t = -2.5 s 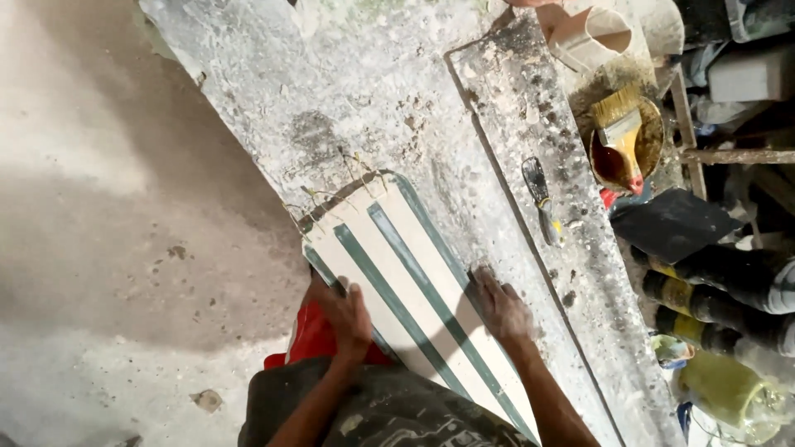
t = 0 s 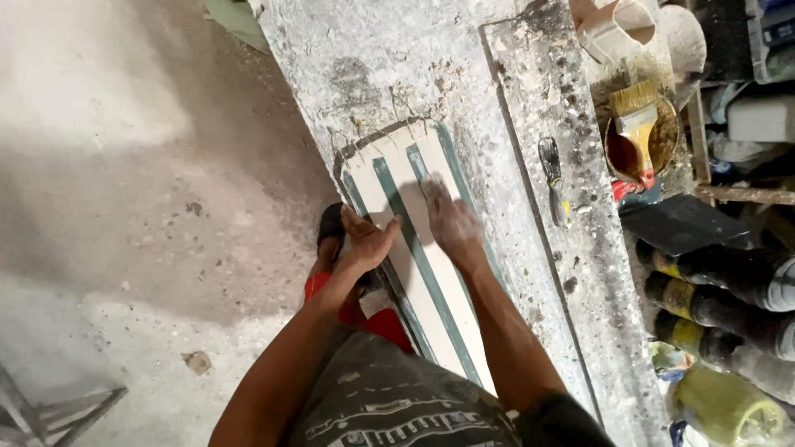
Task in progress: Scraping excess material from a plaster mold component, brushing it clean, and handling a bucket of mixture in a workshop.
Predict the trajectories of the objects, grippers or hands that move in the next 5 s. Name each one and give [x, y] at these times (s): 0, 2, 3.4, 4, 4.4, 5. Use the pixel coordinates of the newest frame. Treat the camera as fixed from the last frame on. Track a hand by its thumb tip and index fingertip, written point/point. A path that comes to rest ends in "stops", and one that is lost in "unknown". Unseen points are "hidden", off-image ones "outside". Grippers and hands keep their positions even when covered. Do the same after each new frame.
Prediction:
small plaster-covered metal scraper: [432, 187] [412, 157] [495, 357] [506, 430] outside [472, 303]
left hand: [394, 221]/[346, 214] [382, 214]/[334, 207] [370, 214]/[328, 208] [445, 403]/[478, 391] [474, 337]/[486, 319] [320, 221]/[292, 181]
right hand: [423, 207]/[431, 195] [404, 171]/[410, 152] [486, 369]/[489, 354] [497, 437]/[508, 433] outside [463, 331]/[469, 309]

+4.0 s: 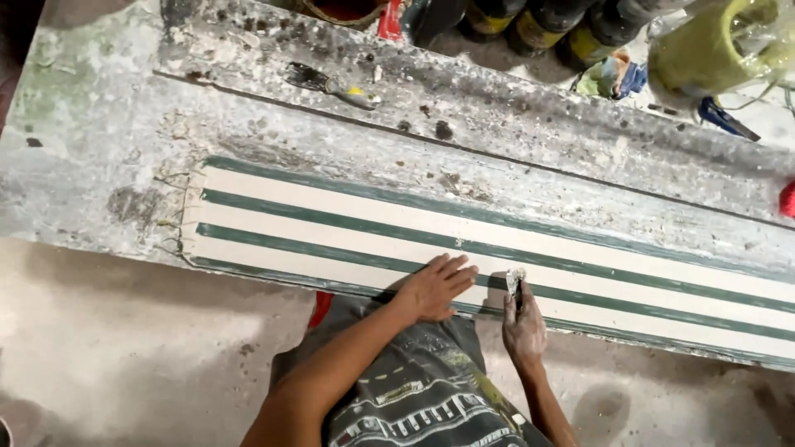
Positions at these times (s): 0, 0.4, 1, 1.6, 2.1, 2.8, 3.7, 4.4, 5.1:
small plaster-covered metal scraper: [515, 282] [542, 296] [366, 233] outside outside outside [224, 263] [193, 263] [192, 264]
left hand: [455, 310]/[472, 275] [409, 248]/[413, 223] [218, 297]/[180, 293] outside outside outside [142, 245]/[126, 233] [175, 253]/[175, 259] [224, 223]/[209, 237]
right hand: [509, 296]/[524, 281] [534, 311]/[546, 298] [379, 259]/[374, 237] outside [12, 155]/[1, 138] outside/[5, 193] [238, 287]/[235, 262] [220, 293]/[201, 262] [198, 294]/[204, 269]

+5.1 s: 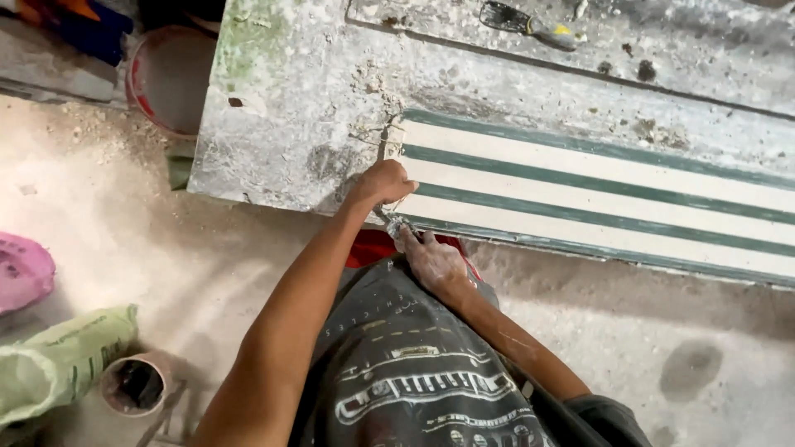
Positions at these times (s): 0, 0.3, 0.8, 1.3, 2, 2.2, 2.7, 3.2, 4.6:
small plaster-covered metal scraper: [396, 226] [385, 227] [383, 218] [387, 218] [382, 223] [379, 225] [402, 230] [390, 213] [394, 207]
left hand: [412, 184]/[395, 199] [413, 191]/[397, 201] [414, 196]/[400, 201] [422, 202]/[403, 202] [416, 207]/[401, 211] [418, 207]/[401, 213] [365, 222]/[357, 227] [367, 211]/[363, 213] [386, 246]/[391, 229]
right hand: [409, 255]/[405, 231] [382, 242]/[390, 225] [375, 235]/[386, 222] [373, 233]/[386, 221] [371, 236]/[382, 225] [371, 235]/[384, 223] [389, 248]/[401, 233] [377, 227]/[390, 214] [386, 227]/[398, 212]

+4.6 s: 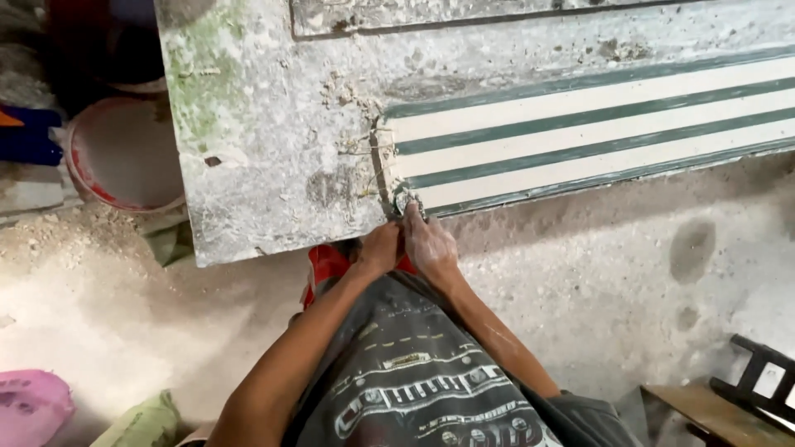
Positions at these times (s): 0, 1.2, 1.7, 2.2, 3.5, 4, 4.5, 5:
small plaster-covered metal scraper: [407, 202] [408, 188] [401, 190] [400, 192] [401, 198] [402, 192] [419, 194] [395, 160]
left hand: [402, 240]/[400, 223] [396, 171]/[390, 187] [420, 159]/[410, 167] [415, 165]/[408, 167] [423, 164]/[411, 169] [423, 158]/[411, 163] [382, 174]/[371, 192] [404, 203]/[400, 184]
right hand: [408, 224]/[412, 206] [402, 212]/[405, 190] [398, 211]/[402, 192] [396, 211]/[395, 183] [398, 213]/[404, 196] [399, 207]/[402, 186] [415, 210]/[415, 199] [401, 176]/[401, 168]

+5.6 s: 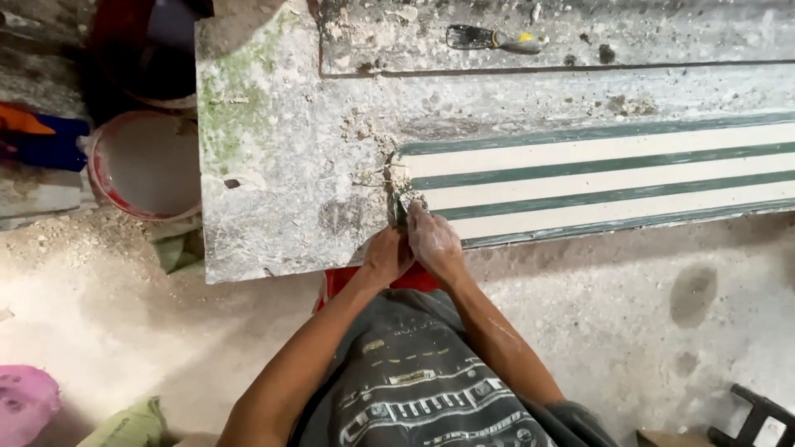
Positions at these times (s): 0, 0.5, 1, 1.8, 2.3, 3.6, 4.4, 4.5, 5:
small plaster-covered metal scraper: [411, 201] [413, 211] [412, 192] [410, 190] [409, 210] [407, 189] [442, 189] [441, 202] [403, 183]
left hand: [418, 248]/[411, 228] [384, 174]/[364, 162] [442, 165]/[423, 163] [433, 175]/[418, 180] [435, 176]/[421, 178] [440, 177]/[426, 177] [420, 208]/[411, 215] [428, 190]/[419, 196] [431, 162]/[424, 162]
right hand: [410, 222]/[412, 212] [412, 226]/[411, 197] [396, 218]/[404, 188] [402, 208]/[402, 184] [405, 236]/[407, 206] [399, 210]/[401, 192] [432, 206]/[434, 195] [433, 214]/[436, 203] [394, 205]/[399, 188]

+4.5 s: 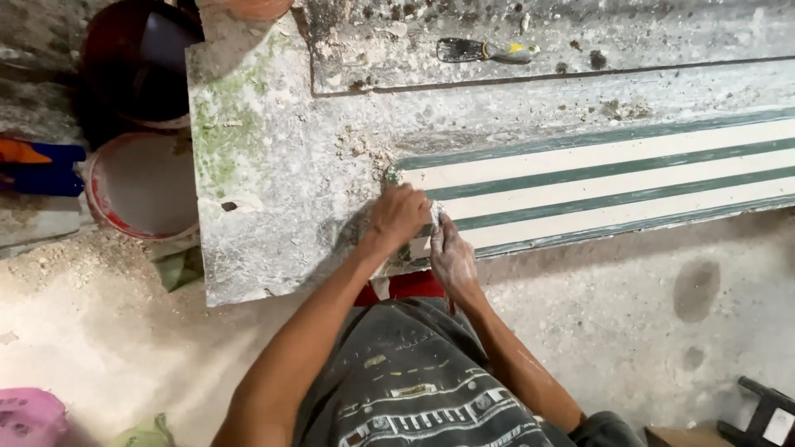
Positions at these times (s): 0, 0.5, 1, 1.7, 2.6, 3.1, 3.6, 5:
small plaster-covered metal scraper: [439, 214] [401, 194] [408, 184] [405, 193] [402, 174] [396, 204] [508, 284] [253, 251]
left hand: [426, 199]/[417, 205] [428, 169]/[422, 169] [426, 173]/[419, 174] [425, 176]/[414, 180] [380, 213]/[377, 220] [380, 215]/[370, 200] [404, 198]/[395, 166] [273, 348]/[252, 347]
right hand: [431, 226]/[434, 214] [391, 216]/[396, 199] [397, 209]/[400, 190] [396, 217]/[399, 193] [395, 203]/[398, 191] [402, 222]/[400, 206] [500, 299]/[509, 284] [284, 241]/[285, 238]

